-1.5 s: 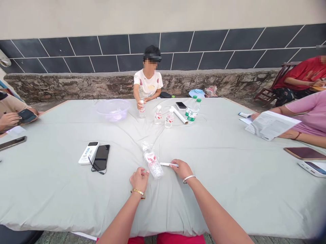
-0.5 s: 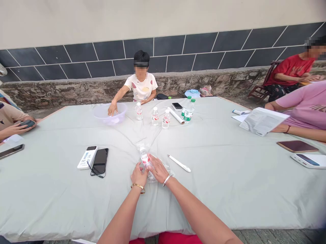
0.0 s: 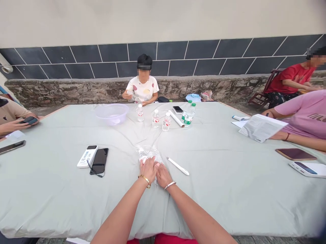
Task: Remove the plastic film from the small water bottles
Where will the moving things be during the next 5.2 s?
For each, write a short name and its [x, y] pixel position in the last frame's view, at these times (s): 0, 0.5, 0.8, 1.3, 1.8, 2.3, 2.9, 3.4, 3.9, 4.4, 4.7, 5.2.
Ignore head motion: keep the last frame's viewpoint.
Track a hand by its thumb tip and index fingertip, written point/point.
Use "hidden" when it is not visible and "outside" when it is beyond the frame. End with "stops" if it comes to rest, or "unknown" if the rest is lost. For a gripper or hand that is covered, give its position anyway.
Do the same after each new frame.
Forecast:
small red-label water bottle: [144, 158] [124, 170] [118, 172] [117, 174] [127, 171] [134, 168] [150, 154] [157, 148] stops
clear plastic film: [150, 159] [139, 170] [137, 171] [136, 167] [139, 167] [135, 170] [125, 170] [134, 177] [126, 185] [134, 176] [139, 175] [127, 170]
left hand: [158, 164]/[157, 158] [126, 165]/[123, 163] [118, 173]/[112, 167] [111, 173]/[112, 168] [130, 187]/[121, 173] [110, 181]/[113, 177] [102, 185]/[103, 187] [115, 187]/[122, 177] [110, 164]/[106, 164] [128, 172]/[129, 172] [139, 182]/[139, 177] [127, 170]/[124, 166]
right hand: [154, 167]/[150, 162] [152, 167]/[149, 165] [152, 167]/[150, 164] [119, 175]/[119, 166] [129, 172]/[131, 161] [133, 168]/[136, 158] [148, 157]/[151, 148] [160, 155]/[162, 150] [131, 201]/[127, 202] [137, 174]/[136, 174] [146, 167]/[136, 169] [157, 160]/[162, 154]

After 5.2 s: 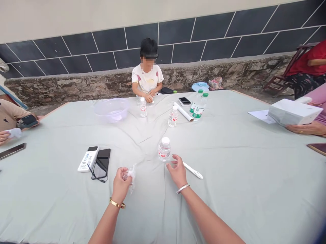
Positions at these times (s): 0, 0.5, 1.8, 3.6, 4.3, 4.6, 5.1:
white utility knife: [192, 169] [192, 169] [192, 169] [192, 169] [192, 169] [192, 169] [171, 163]
small red-label water bottle: [164, 150] [159, 143] [149, 98] stops
small red-label water bottle: [143, 108] [143, 108] [143, 108] hidden [152, 168] stops
clear plastic film: [130, 177] [125, 141] [121, 105] hidden hidden hidden hidden
clear plastic film: [143, 108] [143, 108] [143, 108] hidden [150, 165] [153, 168] [152, 170]
left hand: [131, 175]/[128, 170] [126, 145]/[125, 145] [120, 107]/[118, 108] [137, 176]/[138, 164] [140, 173]/[139, 166] [151, 173]/[148, 164] [165, 186]/[162, 169]
right hand: [165, 162]/[170, 154] [157, 150]/[162, 145] [153, 136]/[154, 129] unknown

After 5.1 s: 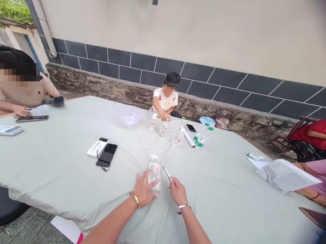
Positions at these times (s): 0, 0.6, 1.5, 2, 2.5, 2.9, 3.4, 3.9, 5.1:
white utility knife: [168, 176] [166, 166] [186, 185] [189, 189] stops
small red-label water bottle: [154, 172] [157, 174] [156, 174] [154, 172] [155, 167] [143, 167] [146, 169] [150, 166] [165, 155]
clear plastic film: [154, 172] [156, 174] [155, 174] [161, 179] [157, 167] [151, 171] [147, 168] [144, 170] [143, 188]
left hand: [157, 195]/[158, 179] [159, 196]/[161, 179] [155, 189]/[158, 178] [155, 190]/[156, 179] [159, 179]/[156, 170] [137, 166]/[136, 167] [129, 166]/[131, 167] [134, 165]/[132, 162] [119, 199]/[120, 201]
right hand: [172, 178]/[168, 179] [171, 170]/[168, 165] [183, 186]/[183, 180] [171, 186]/[171, 182] [163, 177]/[160, 171] [157, 177]/[156, 170] [149, 172]/[149, 165] [148, 170]/[155, 159] [162, 160]/[170, 154]

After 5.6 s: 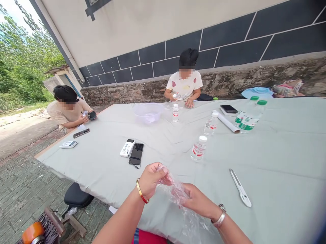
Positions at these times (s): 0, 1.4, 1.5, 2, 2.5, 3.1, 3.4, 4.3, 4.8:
small red-label water bottle: [199, 149] [199, 149] [199, 149] [199, 149] [199, 149] [199, 149] [199, 149] [193, 119] [193, 117]
clear plastic film: [177, 192] [179, 190] [174, 185] [177, 188] [181, 186] [152, 140] [150, 115] stops
left hand: [170, 169]/[167, 175] [184, 176]/[180, 177] [185, 181]/[184, 181] [177, 175]/[175, 175] [181, 183]/[177, 176] [153, 139]/[151, 137] [151, 116]/[150, 114] [165, 169]/[165, 172] unknown
right hand: [174, 200]/[173, 198] [177, 196]/[177, 200] [178, 197]/[179, 204] [188, 187]/[184, 177] [187, 184]/[182, 176] [203, 184]/[198, 179] [203, 187]/[199, 183] [191, 127]/[198, 125] [180, 131]/[182, 128]

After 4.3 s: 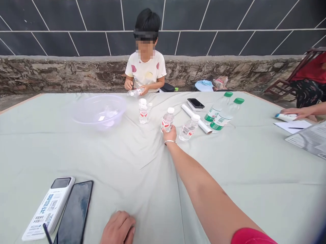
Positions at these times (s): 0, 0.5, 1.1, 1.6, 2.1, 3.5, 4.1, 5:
white utility knife: [243, 239] [243, 239] [243, 239] [243, 239] [243, 239] [207, 213] outside outside
small red-label water bottle: [143, 112] [143, 112] [148, 132] [174, 241] outside outside outside outside
clear plastic film: [144, 111] [144, 111] [149, 130] [176, 236] outside outside outside [174, 243]
right hand: [163, 128]/[170, 124] [150, 135]/[152, 129] [144, 140]/[150, 134] [163, 222]/[170, 211] [164, 235]/[170, 221] [213, 213]/[201, 209] outside [169, 192]/[169, 187]

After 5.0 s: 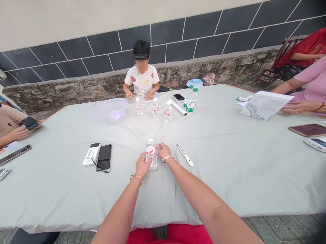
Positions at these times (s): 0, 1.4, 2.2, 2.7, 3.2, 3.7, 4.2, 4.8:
white utility knife: [185, 155] [185, 155] [185, 155] [185, 155] [185, 155] [185, 155] [175, 149] [178, 159]
clear plastic film: [153, 153] [157, 157] [155, 158] [154, 160] [157, 166] [159, 166] [158, 165] [154, 162]
left hand: [150, 157]/[146, 153] [156, 161]/[148, 159] [156, 157]/[147, 159] [154, 159]/[147, 162] [152, 159]/[146, 161] [154, 159]/[145, 156] [154, 159]/[145, 155] [144, 159]/[141, 152]
right hand: [156, 146]/[157, 146] [163, 163]/[161, 156] [163, 164]/[159, 162] [160, 174]/[159, 172] [175, 175]/[174, 178] [166, 164]/[164, 163] [177, 152]/[174, 148] [183, 160]/[180, 159]

